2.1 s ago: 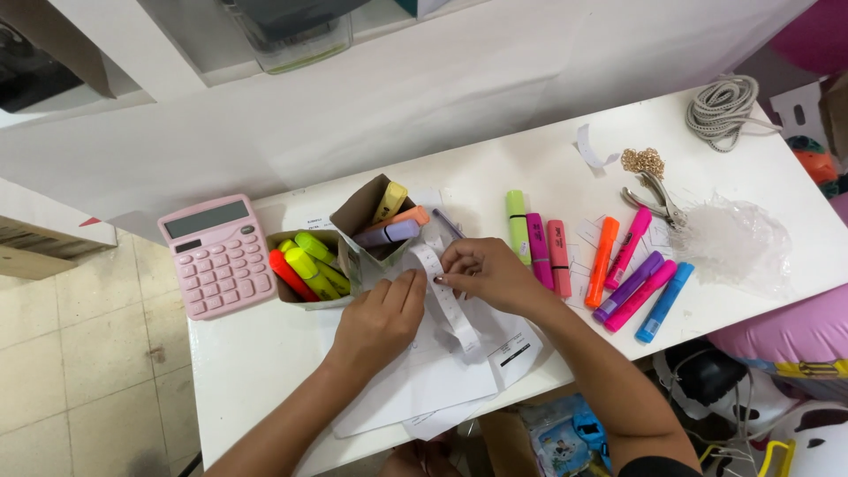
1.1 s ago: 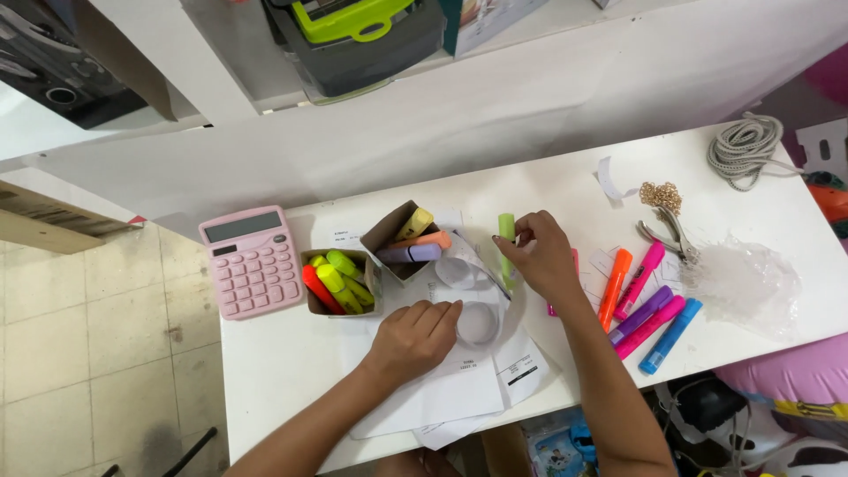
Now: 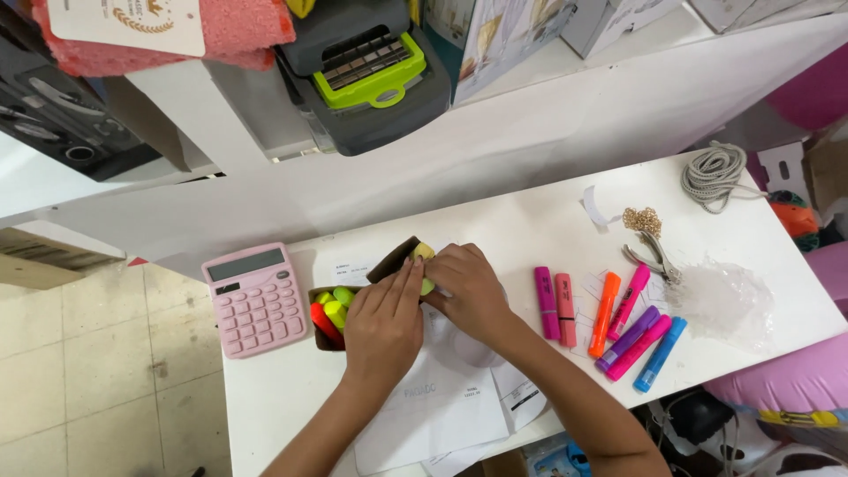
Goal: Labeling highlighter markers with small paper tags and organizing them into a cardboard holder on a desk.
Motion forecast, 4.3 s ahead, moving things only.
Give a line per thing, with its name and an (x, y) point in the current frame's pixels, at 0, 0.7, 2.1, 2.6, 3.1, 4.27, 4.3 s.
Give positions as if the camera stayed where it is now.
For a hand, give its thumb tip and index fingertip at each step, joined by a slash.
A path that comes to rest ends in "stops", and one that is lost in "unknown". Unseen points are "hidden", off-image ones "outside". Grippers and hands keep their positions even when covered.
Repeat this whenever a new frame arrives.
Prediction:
open cardboard marker box: (399, 264) (409, 274) (406, 275) (411, 276) stops
peach highlighter: hidden hidden (439, 280) (435, 268) hidden (433, 264) (433, 264)
lavender highlighter: hidden (434, 294) (425, 299) (419, 297) (413, 295) (402, 282) (402, 282)
pastel yellow highlighter: (423, 252) (427, 260) (423, 264) (416, 265) stops
left hand: (413, 294)/(421, 260) (416, 298)/(415, 277) (426, 306)/(422, 272) (423, 299)/(423, 278) (420, 298)/(408, 281) (403, 285)/(395, 278) (402, 286)/(395, 278)
right hand: (415, 285)/(414, 272) (427, 313)/(415, 282) (439, 289)/(432, 276) (441, 288)/(425, 277) (444, 283)/(427, 264) (421, 292)/(419, 275) (421, 292)/(419, 275)

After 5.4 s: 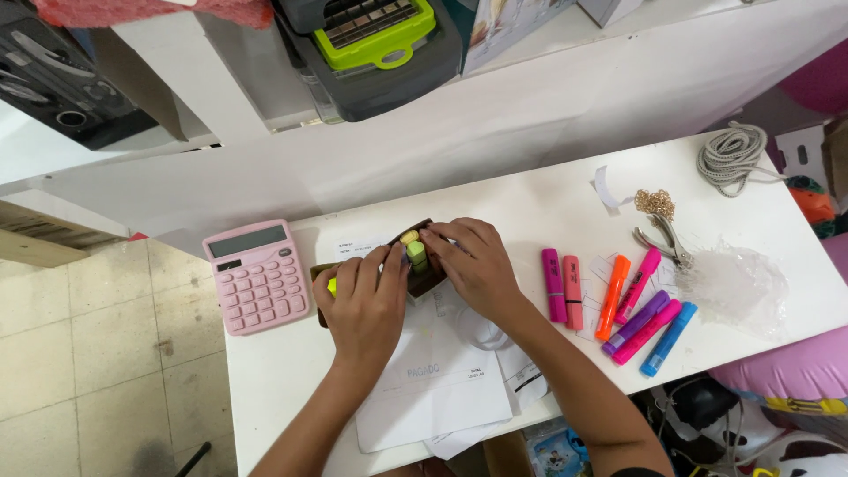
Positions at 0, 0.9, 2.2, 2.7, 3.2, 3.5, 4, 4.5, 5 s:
neon orange highlighter: (612, 298) (612, 298) (627, 279) (646, 252) (584, 271) (535, 287) (496, 309) (437, 326) (419, 321)
white label strip: (485, 329) (485, 329) (485, 329) (485, 329) (485, 329) (485, 329) (485, 329) (490, 299) (493, 297)
lavender highlighter: (403, 261) (412, 277) stops
pastel yellow highlighter: (409, 238) (428, 278) stops
left hand: (401, 260)/(398, 249) (526, 303)/(537, 293) (632, 288)/(613, 290) (660, 254)/(650, 250) (574, 259)/(565, 241) (506, 288)/(508, 278) (463, 312)/(481, 325) (422, 352)/(413, 335) (408, 341)/(396, 330)
right hand: (438, 248)/(421, 231) (538, 279)/(530, 267) (651, 288)/(655, 274) (652, 286)/(645, 271) (604, 288)/(618, 267) (560, 292)/(579, 259) (513, 296)/(525, 273) (500, 282)/(498, 271) (518, 276)/(517, 278)

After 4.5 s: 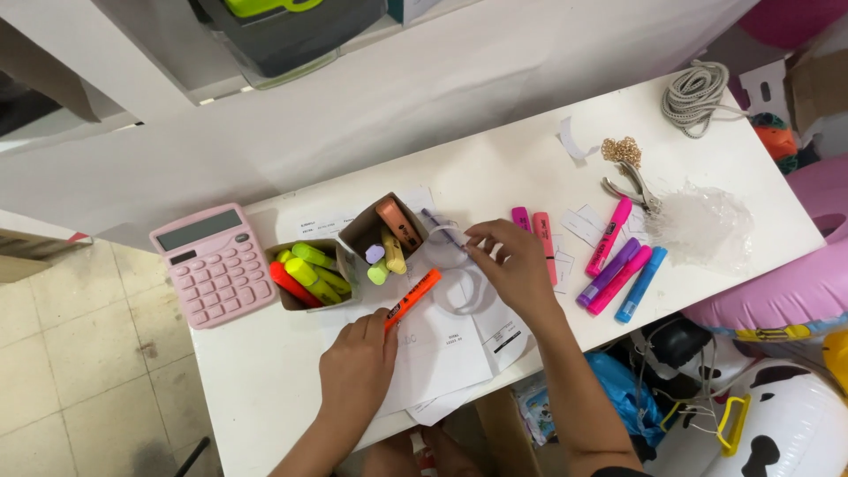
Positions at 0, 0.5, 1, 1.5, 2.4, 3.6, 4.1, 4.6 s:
neon orange highlighter: (408, 301) (389, 297) (374, 304) stops
white label strip: (454, 268) (459, 265) (473, 255) (451, 277) (464, 284) (444, 278) stops
purple ballpoint pen: (447, 232) (447, 232) (447, 232) (447, 232) (447, 232) (487, 268) (483, 276) (482, 278)
left hand: (395, 328)/(385, 313) (379, 319)/(366, 309) (473, 274)/(478, 251) (454, 314)/(445, 289) (459, 329)/(455, 287) stops
right hand: (466, 250)/(463, 238) (485, 242)/(484, 244) (484, 264)/(479, 249) (465, 294)/(456, 285) (507, 291)/(502, 262) (451, 286)/(445, 285) (450, 288)/(452, 292) (451, 287)/(452, 292)

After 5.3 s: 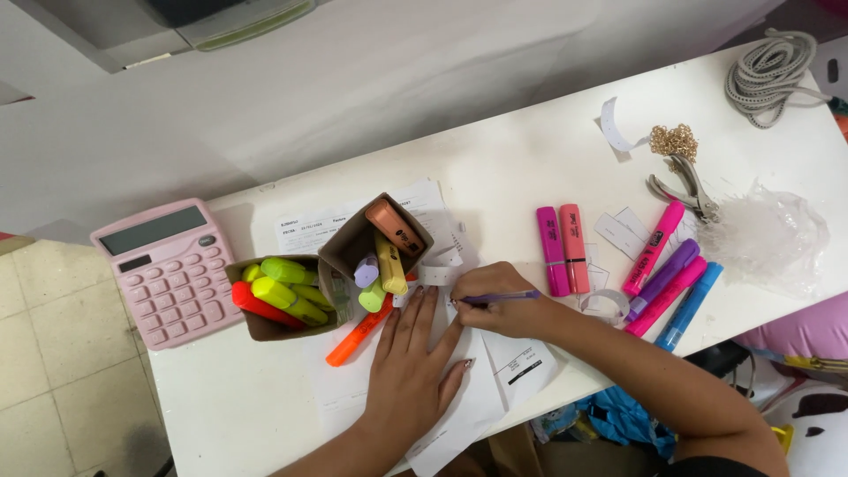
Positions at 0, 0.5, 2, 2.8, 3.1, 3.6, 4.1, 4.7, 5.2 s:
white label strip: (445, 293) (447, 291) (447, 294) (454, 285) (470, 290) (476, 297) (448, 291) (455, 302) (460, 310)
purple ballpoint pen: (497, 297) (496, 296) (498, 296) (511, 273) (477, 213) (480, 226) (479, 237) stops
small white price tag: hidden hidden hidden hidden hidden hidden hidden (464, 310) (455, 291)
left hand: (467, 358)/(462, 310) (466, 356)/(463, 310) (467, 357)/(462, 310) (470, 358)/(464, 308) (470, 358)/(464, 309) (467, 360)/(457, 312) (466, 364)/(463, 319) (451, 358)/(450, 310) (416, 302)/(435, 285)
right hand: (460, 303)/(467, 311) (462, 305)/(468, 312) (461, 299)/(469, 307) (470, 274)/(454, 263) (486, 246)/(522, 264) (474, 260)/(493, 262) (456, 304)/(450, 287) (464, 318)/(448, 290) (458, 319)/(472, 280)

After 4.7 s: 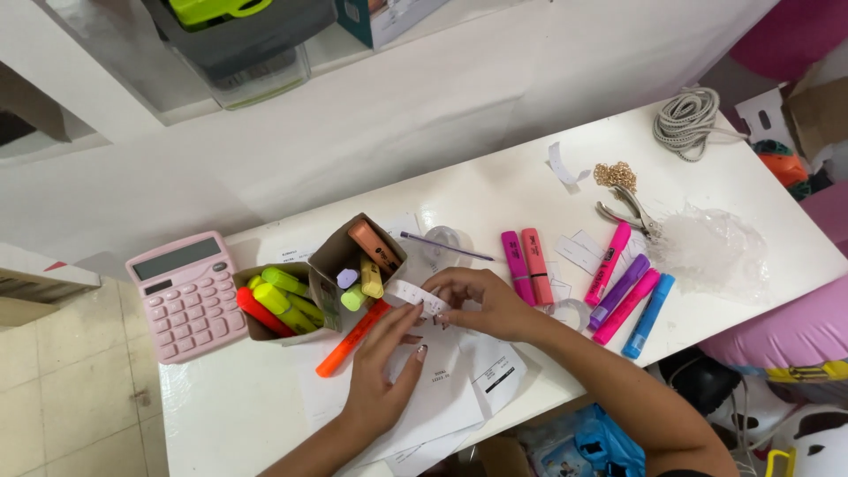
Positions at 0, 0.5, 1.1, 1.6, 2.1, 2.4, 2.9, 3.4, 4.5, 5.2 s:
neon orange highlighter: (352, 339) (352, 339) (352, 339) (352, 339) (352, 339) (352, 339) (352, 339) (352, 339) (356, 329) (402, 311)
white label strip: (424, 299) (413, 278) (400, 306) (400, 307) (394, 320) (397, 317) (399, 315) (392, 313) (421, 339) (421, 339)
small white price tag: (433, 307) (409, 264) (393, 270) (398, 297) (394, 294) (381, 292) (377, 293) (380, 283) hidden hidden
left hand: (423, 350)/(421, 307) (378, 273)/(396, 266) (375, 271)/(385, 287) (380, 277)/(395, 306) (382, 278)/(393, 294) (372, 270)/(386, 292) (377, 271)/(388, 290) (367, 262)/(374, 293) (345, 378)/(349, 336) (402, 335)/(402, 310)
right hand: (434, 315)/(419, 292) (412, 286)/(420, 252) (385, 292)/(369, 259) (396, 327)/(388, 286) (394, 305)/(380, 285) (389, 301)/(372, 283) (394, 290)/(376, 293) (392, 295)/(375, 280) (425, 302)/(448, 234) (444, 250)/(461, 200)

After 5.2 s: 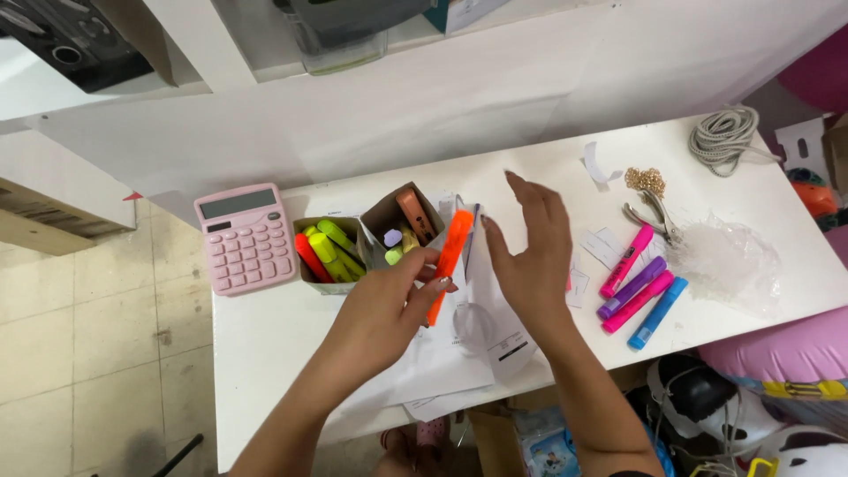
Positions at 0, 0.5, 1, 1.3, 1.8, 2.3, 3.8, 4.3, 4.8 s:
neon orange highlighter: (448, 266) (416, 222) (396, 221) (396, 213) (403, 209) (399, 231) (399, 280) (404, 280) (390, 255)
small white price tag: hidden (449, 215) (427, 222) (426, 214) (429, 210) (434, 224) (442, 265) (440, 272) (426, 249)
left hand: (444, 289)/(443, 270) (405, 227)/(439, 212) (381, 213)/(423, 199) (375, 220)/(417, 199) (376, 226)/(418, 198) (381, 230)/(423, 209) (391, 268)/(438, 259) (391, 272)/(442, 258) (412, 257)/(435, 240)
right hand: (486, 222)/(509, 179) (456, 220)/(453, 209) (434, 219)/(466, 161) (430, 212)/(472, 169) (433, 205)/(485, 176) (432, 216)/(442, 201) (444, 268)/(432, 254) (444, 272)/(436, 262) (435, 242)/(424, 238)

